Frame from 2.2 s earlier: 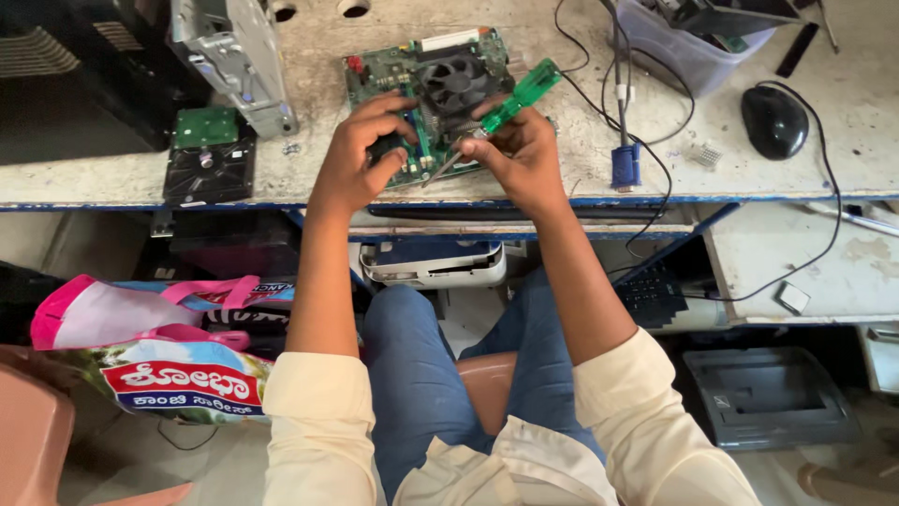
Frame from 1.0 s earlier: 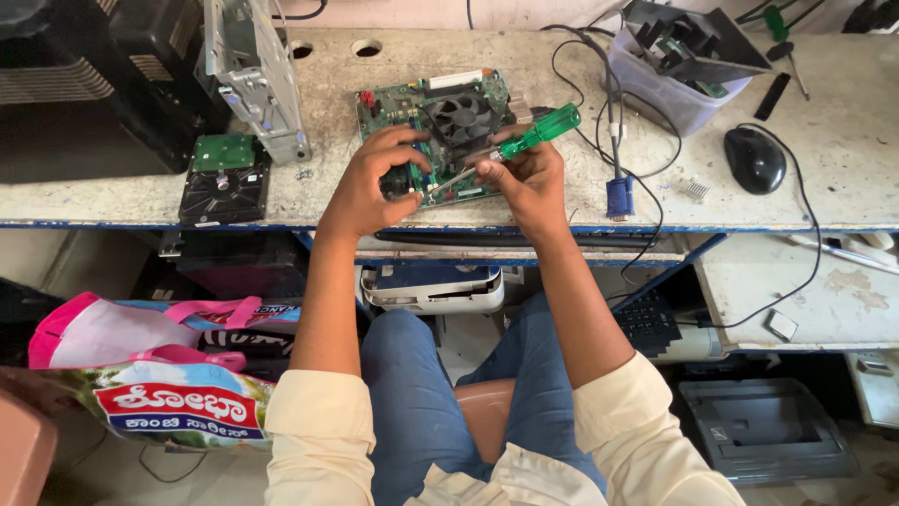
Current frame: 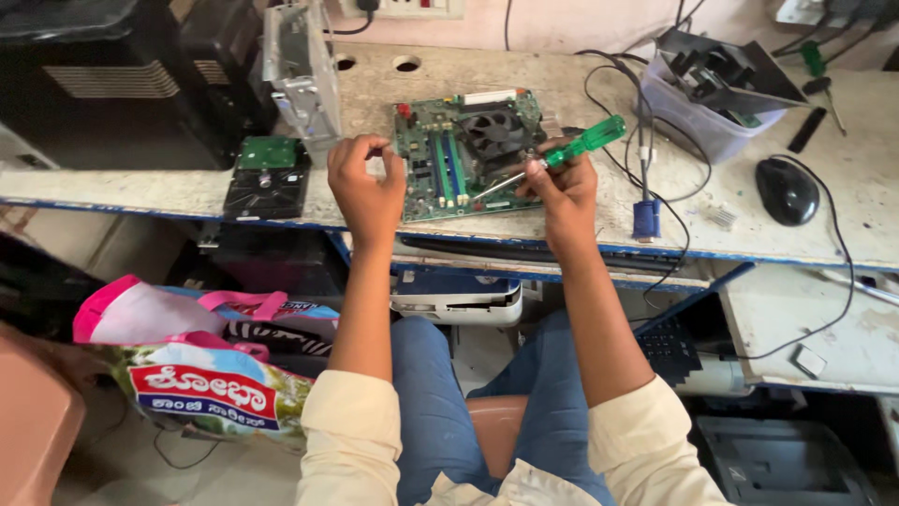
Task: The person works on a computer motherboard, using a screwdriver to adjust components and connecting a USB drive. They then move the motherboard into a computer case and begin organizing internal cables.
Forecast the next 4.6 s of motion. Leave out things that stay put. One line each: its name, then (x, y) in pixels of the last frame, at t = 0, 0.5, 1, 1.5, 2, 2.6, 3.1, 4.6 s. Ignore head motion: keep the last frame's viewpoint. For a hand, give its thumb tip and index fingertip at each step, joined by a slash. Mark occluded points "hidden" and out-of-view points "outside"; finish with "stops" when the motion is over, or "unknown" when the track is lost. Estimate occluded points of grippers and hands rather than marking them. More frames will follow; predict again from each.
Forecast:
green-handled screwdriver: (553, 157) (547, 159) (551, 160) (561, 161) (604, 122) (703, 186) (851, 193) (826, 196)
black USB cable plug: hidden hidden hidden hidden hidden (577, 133) (577, 133) (577, 154)
left hand: (389, 153)/(386, 148) (375, 167)/(367, 156) (378, 171)/(363, 150) (399, 163)/(391, 150) (431, 163)/(415, 143) (428, 164)/(415, 146) (432, 161)/(419, 148) (424, 173)/(419, 140)
right hand: (531, 164)/(544, 148) (527, 164)/(539, 148) (527, 164)/(540, 150) (537, 164)/(551, 149) (586, 144)/(572, 123) (698, 204)/(706, 184) (836, 208)/(838, 213) (565, 168)/(565, 148)

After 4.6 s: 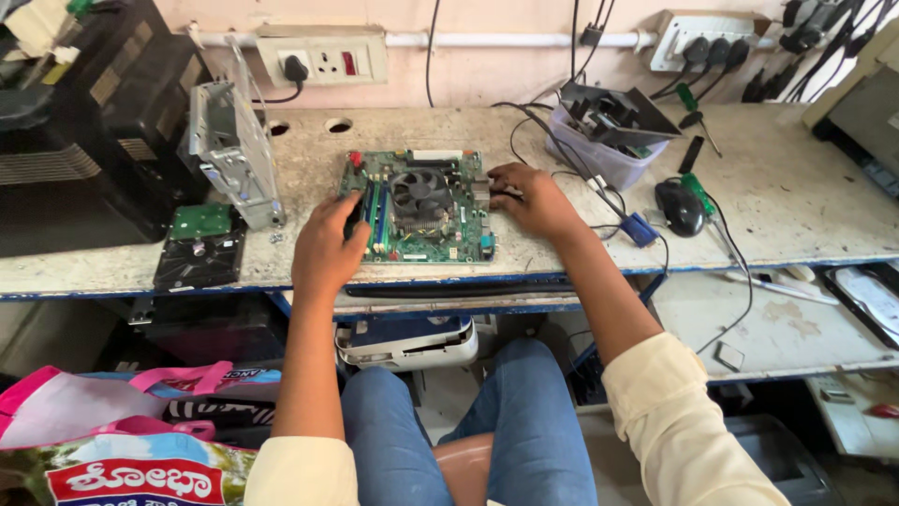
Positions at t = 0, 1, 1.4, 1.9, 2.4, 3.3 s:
right hand: (493, 203)/(490, 185) (494, 205)/(492, 184) (502, 205)/(490, 186) (489, 209)/(487, 190) (493, 210)/(492, 191) (530, 175)/(525, 170)

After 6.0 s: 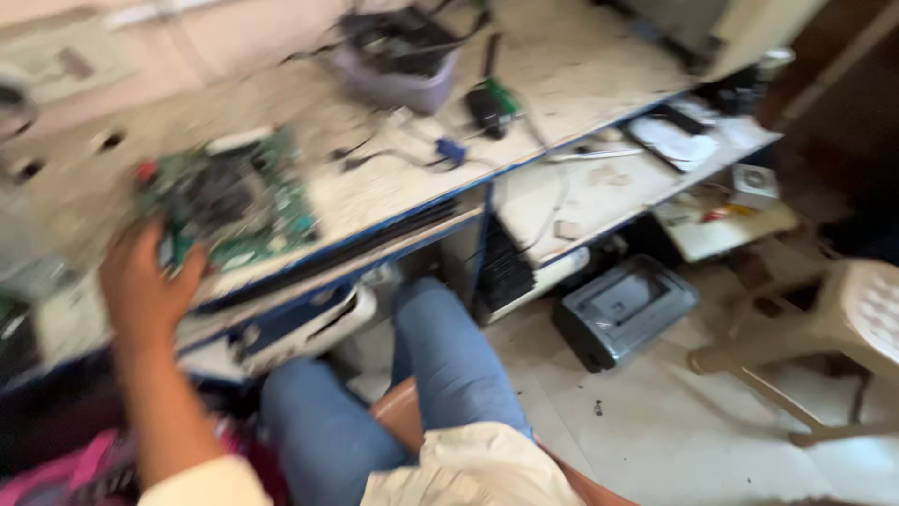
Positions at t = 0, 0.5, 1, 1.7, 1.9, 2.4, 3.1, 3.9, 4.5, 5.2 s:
green motherboard with fan: (225, 204) (161, 236) (124, 247) (114, 240) (107, 239) outside outside outside (196, 90) (542, 56)
open metal computer case: hidden hidden (631, 170) (500, 212) (486, 216) (454, 219) (258, 277) (217, 275) (151, 268) (151, 268)
left hand: (200, 249)/(163, 226) (152, 280)/(107, 257) (132, 285)/(77, 267) (151, 278)/(55, 244) (181, 268)/(65, 201) (55, 196)/outside outside (33, 248)/outside (281, 210)/(74, 39) (73, 386)/(76, 377)

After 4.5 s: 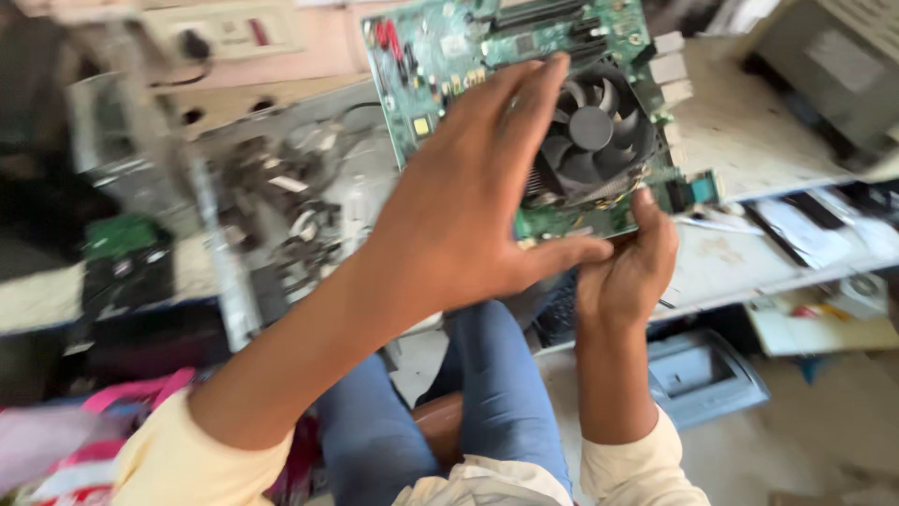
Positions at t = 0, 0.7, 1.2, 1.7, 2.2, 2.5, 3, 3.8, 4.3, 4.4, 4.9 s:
green motherboard with fan: (541, 112) (764, 172) (731, 172) (660, 172) stops
open metal computer case: (351, 218) (351, 218) (387, 212) (390, 216) (401, 229) stops
bunch of metal slot covers: (429, 250) (429, 250) (429, 250) (429, 250) (429, 250) (429, 250) (467, 252) (412, 270) (419, 273) (424, 272) (432, 254)
left hand: (585, 248)/(548, 64) (302, 291)/(298, 282) (236, 311)/(243, 341) (293, 333)/(302, 354) (331, 366)/(349, 334) (362, 345)/(363, 345) stops
right hand: (655, 203)/(642, 192) (866, 192)/(839, 165) unknown

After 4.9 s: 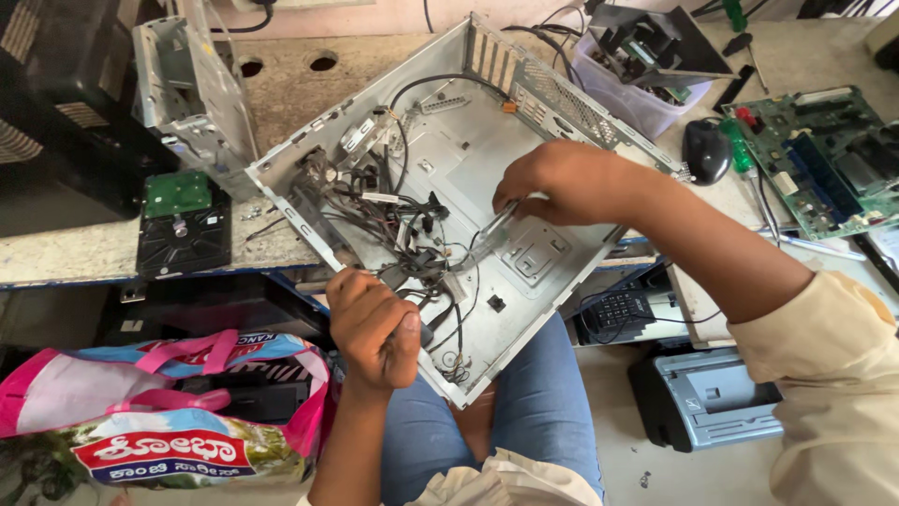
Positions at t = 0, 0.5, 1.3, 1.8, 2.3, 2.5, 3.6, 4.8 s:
bunch of metal slot covers: (492, 229) (508, 258) (510, 241) (827, 129) hidden hidden hidden hidden
perforated metal slot brackets: (444, 104) (444, 104) (444, 104) (444, 104) (444, 104) (444, 104) (426, 121) (394, 142)
left hand: (415, 316)/(411, 316) (418, 316)/(415, 313) (416, 312)/(413, 311) (418, 314)/(414, 317) (427, 306)/(421, 306) (432, 309)/(426, 307) (429, 306)/(424, 311) (421, 307)/(417, 312)
right hand: (521, 221)/(501, 210) (521, 264)/(503, 257) (522, 241)/(507, 220) (821, 142)/(836, 123) (803, 146)/(810, 142) (752, 90)/(748, 80) (446, 117)/(437, 119) (411, 120)/(407, 116)

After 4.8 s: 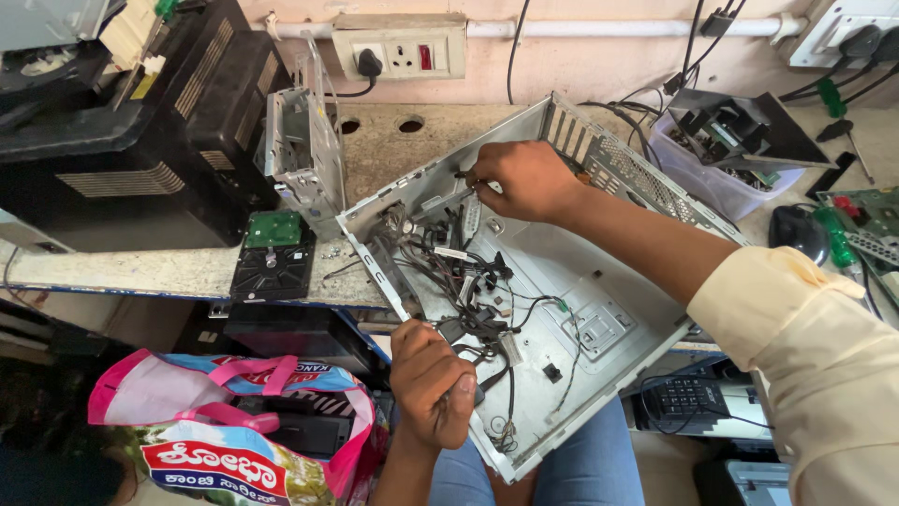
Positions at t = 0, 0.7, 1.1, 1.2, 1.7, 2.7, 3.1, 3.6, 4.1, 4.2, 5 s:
perforated metal slot brackets: (464, 208) (458, 210) (477, 187) (472, 184) (799, 163) outside (892, 267) outside hidden hidden hidden
right hand: (483, 191)/(480, 186) (477, 209)/(466, 193) (485, 179)/(475, 172) (497, 171)/(484, 164) (833, 171)/(846, 158) outside (884, 285)/outside outside (846, 285)/(839, 275) (759, 273)/(746, 264) (460, 294)/(438, 264)

